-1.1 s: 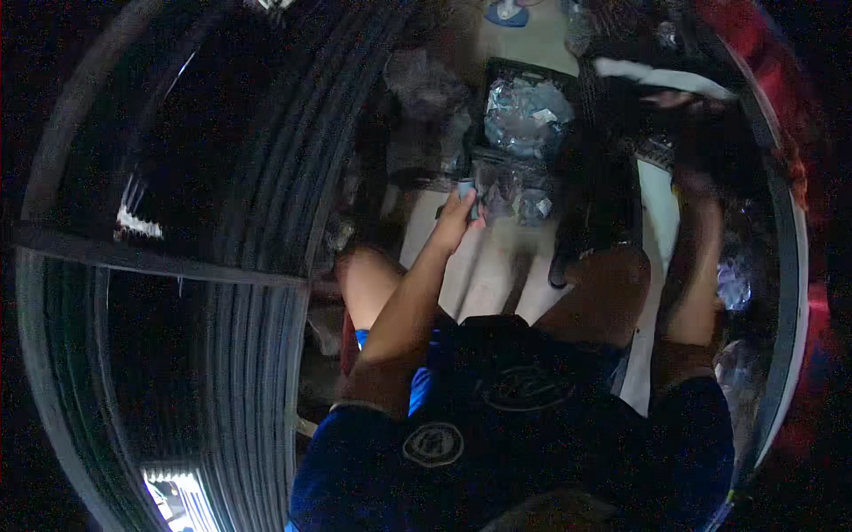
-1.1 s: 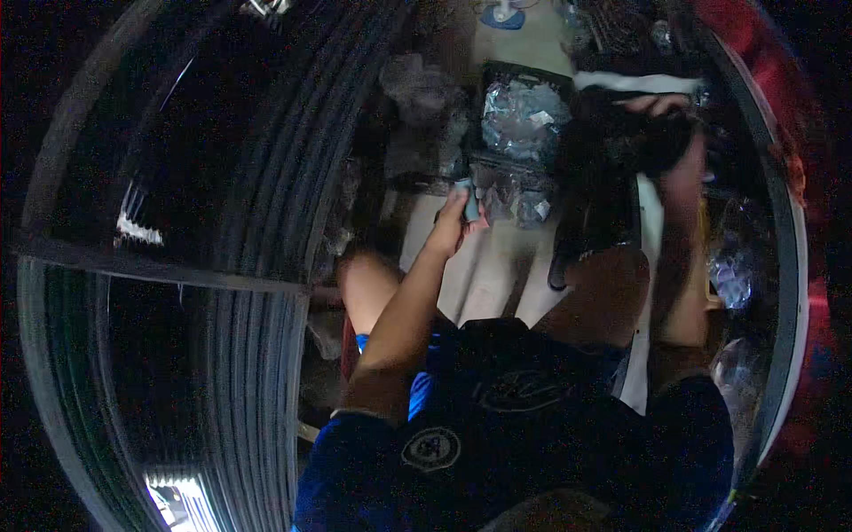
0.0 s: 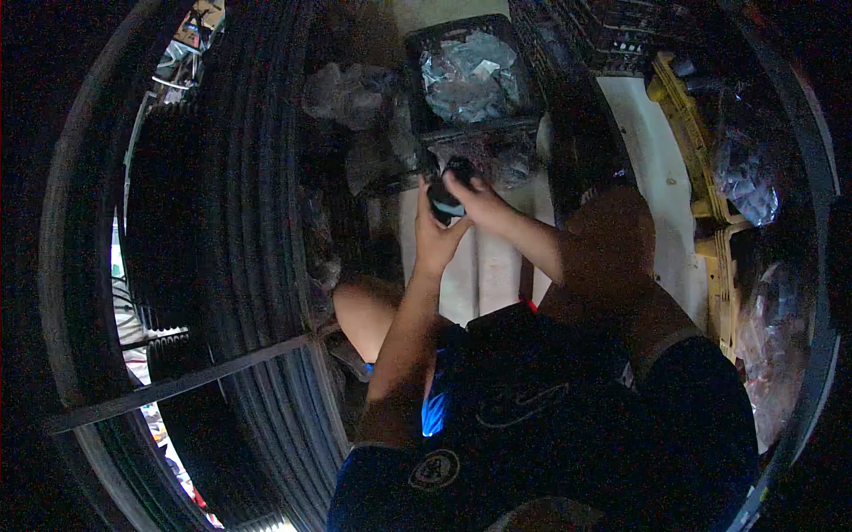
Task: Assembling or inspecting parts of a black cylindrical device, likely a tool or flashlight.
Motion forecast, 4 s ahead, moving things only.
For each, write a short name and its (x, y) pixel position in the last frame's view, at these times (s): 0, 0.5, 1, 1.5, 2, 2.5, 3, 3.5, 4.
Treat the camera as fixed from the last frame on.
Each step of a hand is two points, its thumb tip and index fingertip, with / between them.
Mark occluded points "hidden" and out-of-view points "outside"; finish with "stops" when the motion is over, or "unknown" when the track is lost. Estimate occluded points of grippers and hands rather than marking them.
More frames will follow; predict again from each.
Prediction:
small gray cylindrical part: (446, 207) (409, 202) (448, 225) (447, 220) (446, 215) (446, 203) (441, 203) hidden hidden
black cloth with white stripe and lettering: (457, 180) (444, 189) (454, 195) (452, 200) (469, 177) (488, 162) (466, 173) (453, 193) (472, 183)
left hand: (470, 213)/(425, 175) (422, 205)/(399, 178) (462, 237)/(433, 184) (458, 230)/(427, 188) (449, 224)/(435, 184) (468, 214)/(428, 189) (441, 210)/(443, 208) (437, 213)/(442, 215) (445, 207)/(438, 203)
right hand: (446, 175)/(439, 176) (464, 167)/(435, 173) (437, 207)/(425, 213) (435, 226)/(434, 180) (436, 199)/(430, 191) (453, 164)/(455, 157) (440, 187)/(436, 175) (429, 221)/(425, 207) (440, 184)/(442, 191)

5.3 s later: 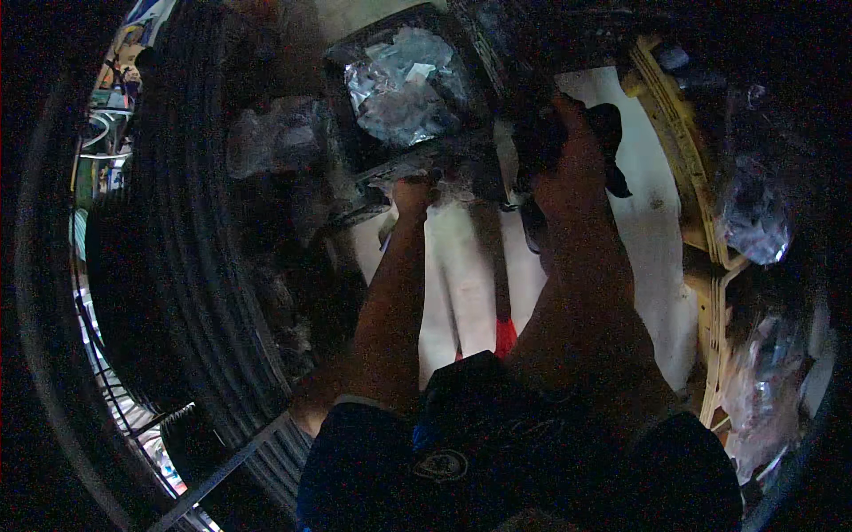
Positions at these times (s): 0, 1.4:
black cloth with white stripe and lettering: (556, 141) (435, 177)
left hand: (431, 172)/(431, 175) (394, 217)/(400, 216)
right hand: (535, 127)/(548, 92) (447, 146)/(460, 127)

